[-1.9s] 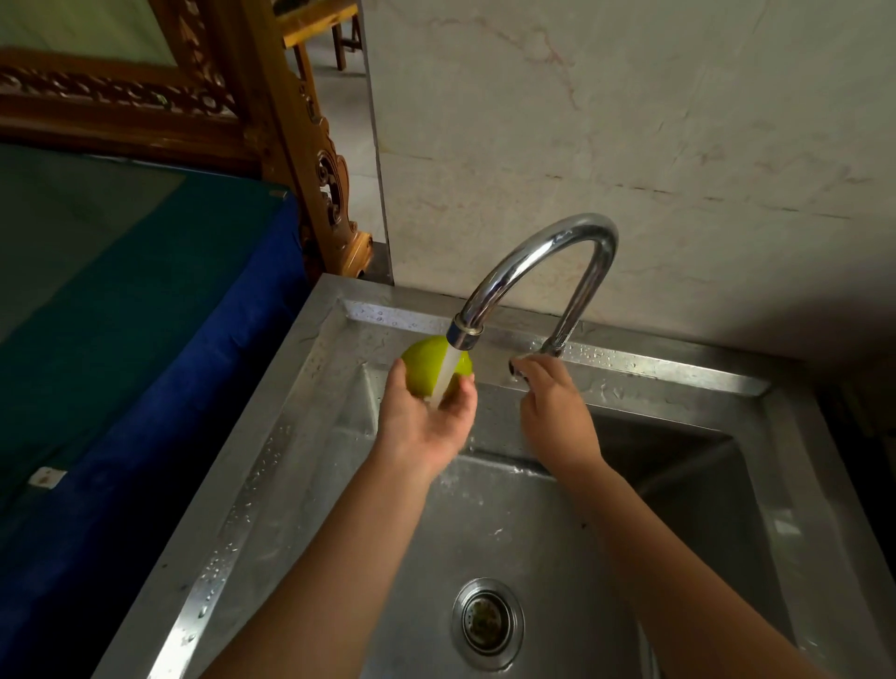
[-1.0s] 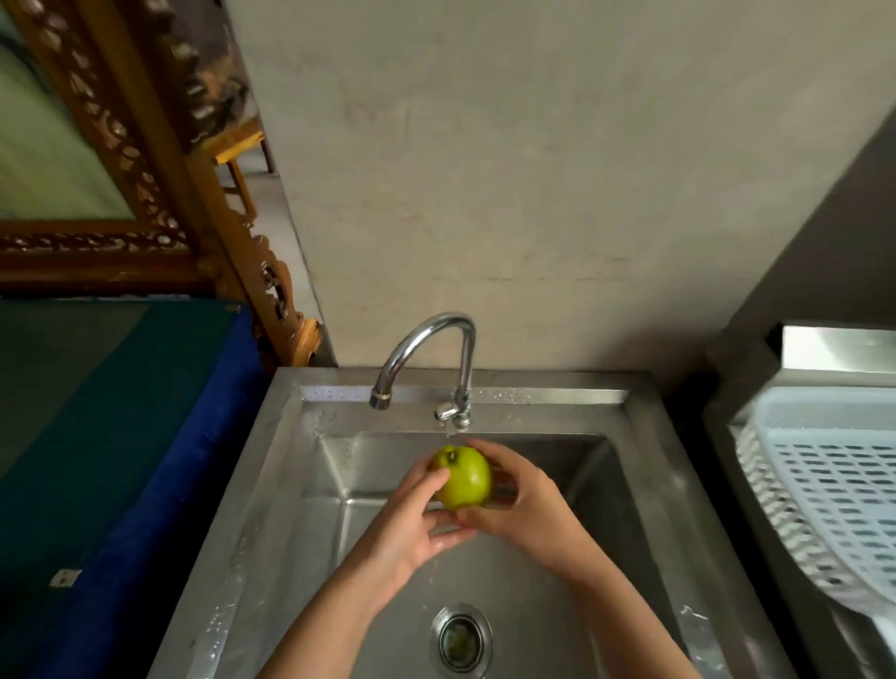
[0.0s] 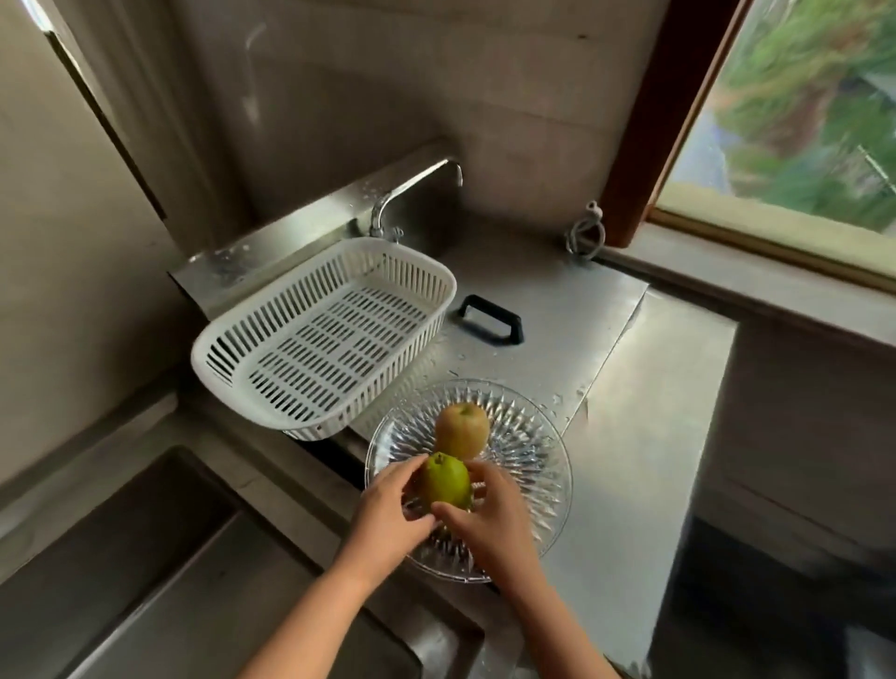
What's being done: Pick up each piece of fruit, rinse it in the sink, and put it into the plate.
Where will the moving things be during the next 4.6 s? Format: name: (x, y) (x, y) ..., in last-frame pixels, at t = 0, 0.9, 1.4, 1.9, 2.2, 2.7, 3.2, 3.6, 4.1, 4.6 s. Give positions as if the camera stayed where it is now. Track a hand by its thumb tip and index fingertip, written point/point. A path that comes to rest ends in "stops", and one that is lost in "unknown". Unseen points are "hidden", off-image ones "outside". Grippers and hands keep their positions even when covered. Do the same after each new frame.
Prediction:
green pear: (444, 482) (440, 482) (433, 498) stops
left hand: (436, 517)/(430, 452) (420, 507)/(407, 449) outside unknown
right hand: (431, 507)/(454, 462) (445, 498)/(466, 461) outside unknown

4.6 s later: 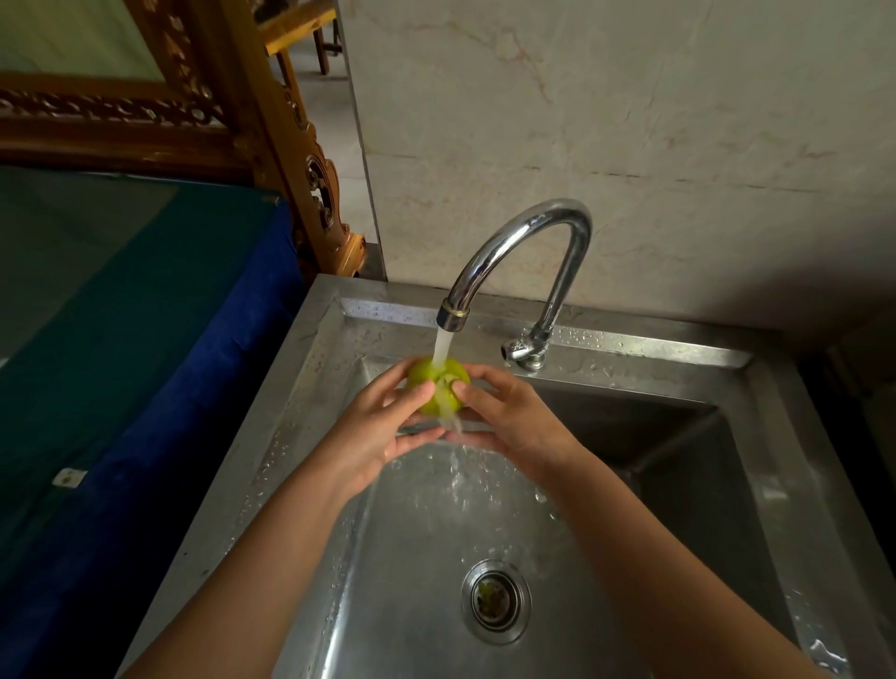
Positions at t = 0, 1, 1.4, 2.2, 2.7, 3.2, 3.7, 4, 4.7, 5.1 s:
green pear: (440, 386) (443, 370) (448, 379) (444, 400) (565, 482) outside hidden hidden outside outside
left hand: (437, 385)/(438, 355) (403, 346)/(424, 316) (459, 412)/(445, 352) (447, 425)/(444, 382) (585, 560)/(572, 448) outside unknown
right hand: (458, 375)/(440, 373) (439, 398)/(452, 345) (457, 389)/(459, 356) (548, 453)/(546, 404) (606, 527)/(605, 460) outside unknown

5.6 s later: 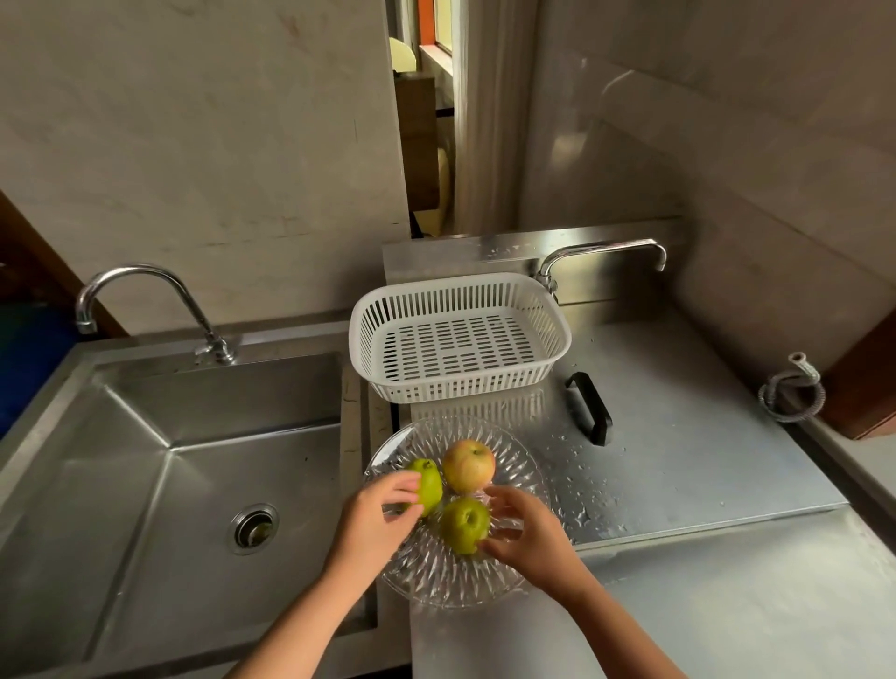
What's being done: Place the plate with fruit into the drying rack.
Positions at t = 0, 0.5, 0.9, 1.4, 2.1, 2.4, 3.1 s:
green pear: (423, 484) (423, 484) (416, 491) (407, 419) (419, 308) (423, 313) (423, 319)
green pear: (465, 524) (465, 524) (466, 528) (467, 454) (464, 330) (465, 334) (463, 338)
clear glass plate: (456, 511) (456, 511) (452, 516) (451, 452) (454, 326) (454, 330) (452, 335)
yellow-red apple: (469, 466) (469, 466) (466, 469) (465, 391) (463, 289) (462, 297) (460, 302)
left hand: (419, 508)/(422, 476) (380, 503)/(362, 469) (361, 531)/(369, 479) (344, 464)/(357, 413) (372, 339)/(379, 310) (381, 342)/(386, 316) (382, 344)/(385, 320)
right hand: (478, 548)/(480, 495) (536, 509)/(540, 491) (544, 514)/(530, 486) (563, 452)/(548, 403) (538, 330)/(526, 306) (528, 328)/(522, 310) (522, 339)/(513, 316)

